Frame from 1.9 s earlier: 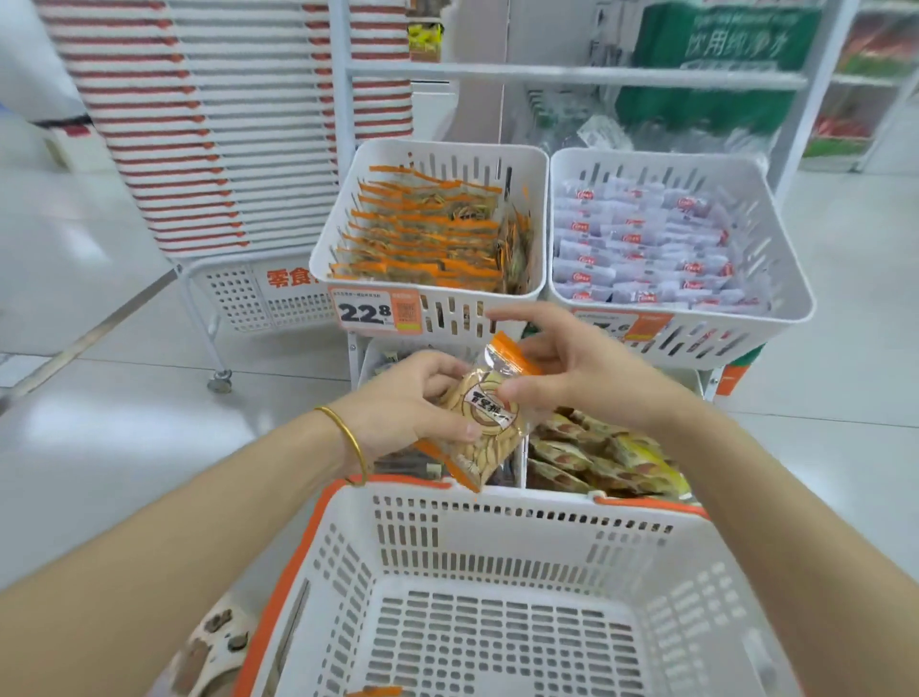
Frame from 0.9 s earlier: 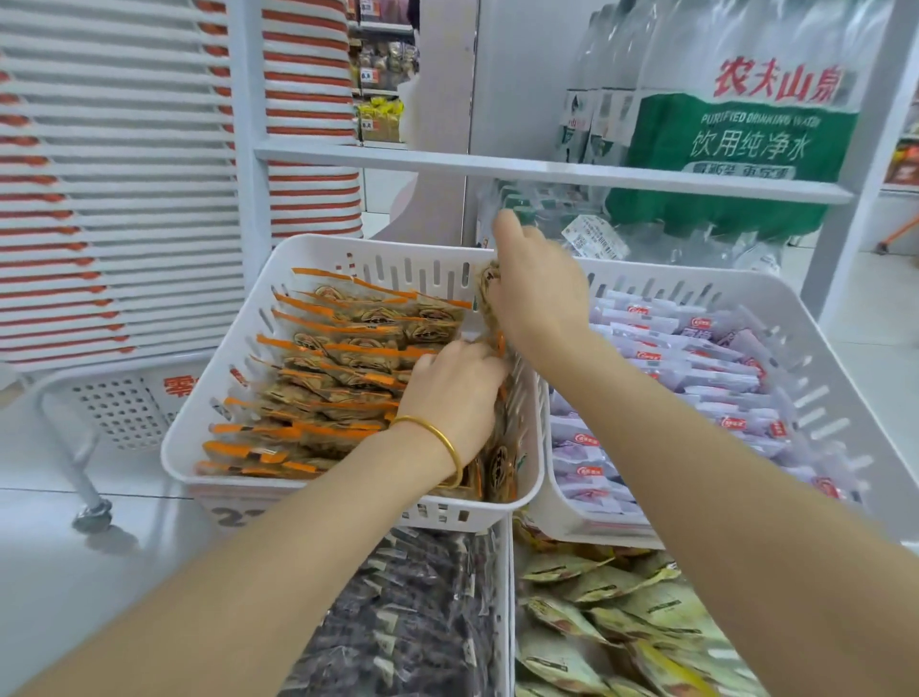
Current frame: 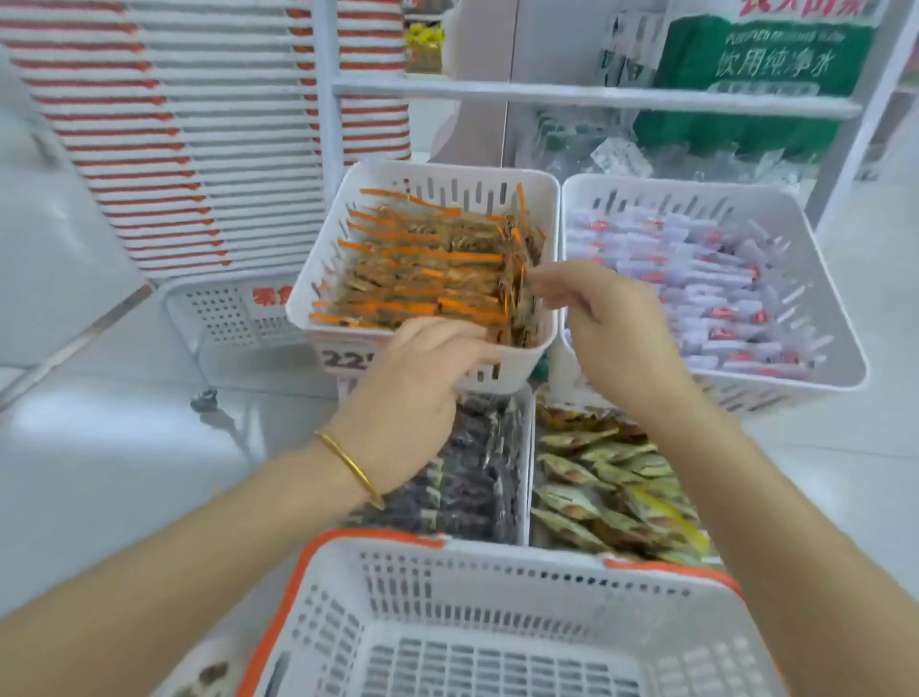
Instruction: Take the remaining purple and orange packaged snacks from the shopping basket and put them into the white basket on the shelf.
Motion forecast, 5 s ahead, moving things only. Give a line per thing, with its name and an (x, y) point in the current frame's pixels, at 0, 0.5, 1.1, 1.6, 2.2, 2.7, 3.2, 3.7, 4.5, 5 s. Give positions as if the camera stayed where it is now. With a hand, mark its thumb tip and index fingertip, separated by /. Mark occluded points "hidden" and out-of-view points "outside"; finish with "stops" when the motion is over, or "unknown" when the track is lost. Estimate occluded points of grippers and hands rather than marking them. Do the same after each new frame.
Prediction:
pair of orange-edged snack packets: hidden outside outside outside (484, 522) (595, 181) (520, 184) (511, 216) (512, 220) hidden
left hand: (425, 388)/(493, 356) outside outside outside (514, 582)/(451, 411) (480, 230)/(521, 196) (478, 250)/(519, 229) (463, 241)/(504, 210) (454, 245)/(488, 211) outside
right hand: (582, 304)/(530, 272) outside outside outside (465, 562)/(460, 496) (591, 189)/(604, 168) (525, 187)/(533, 173) (522, 190)/(518, 178) (565, 181)/(550, 162) outside

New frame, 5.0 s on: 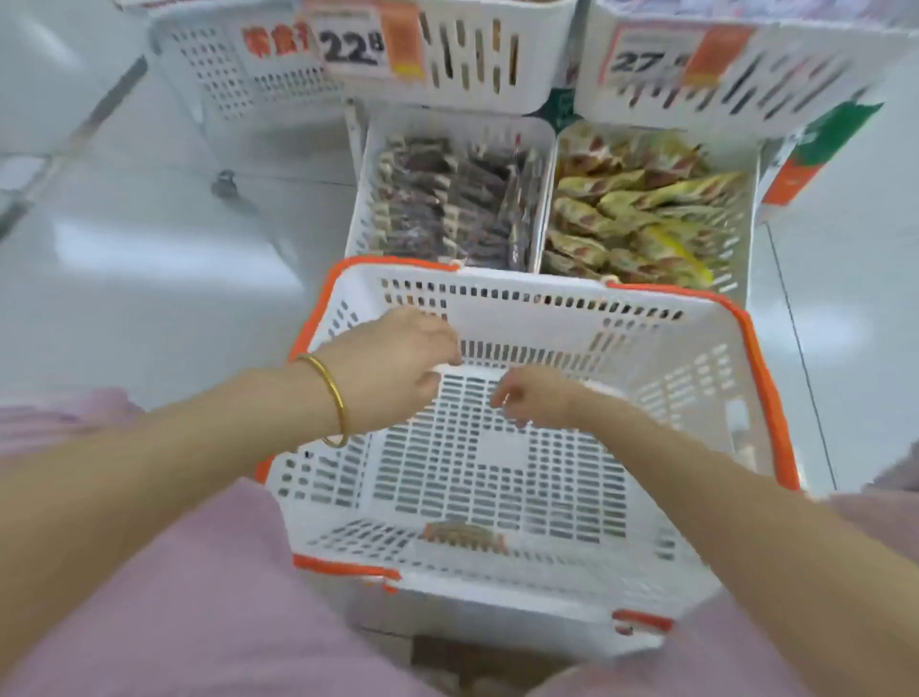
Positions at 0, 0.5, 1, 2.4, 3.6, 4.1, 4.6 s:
orange-edged clear snack packet: (462, 536) (459, 545) (472, 487) outside outside outside outside
left hand: (441, 357)/(467, 346) (436, 416)/(447, 409) (431, 412)/(444, 396) outside outside outside outside
right hand: (505, 407)/(495, 409) (423, 537)/(427, 536) (461, 458)/(454, 475) outside outside outside outside

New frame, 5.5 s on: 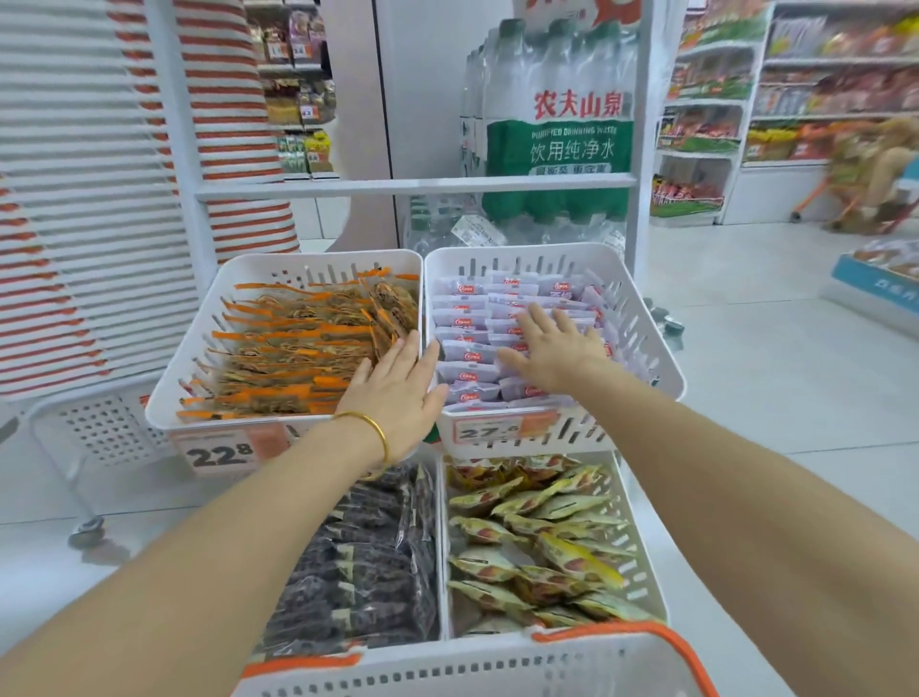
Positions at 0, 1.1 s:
left hand: (443, 380)/(435, 337) outside/(396, 667)
right hand: (499, 348)/(522, 309) outside/(508, 669)

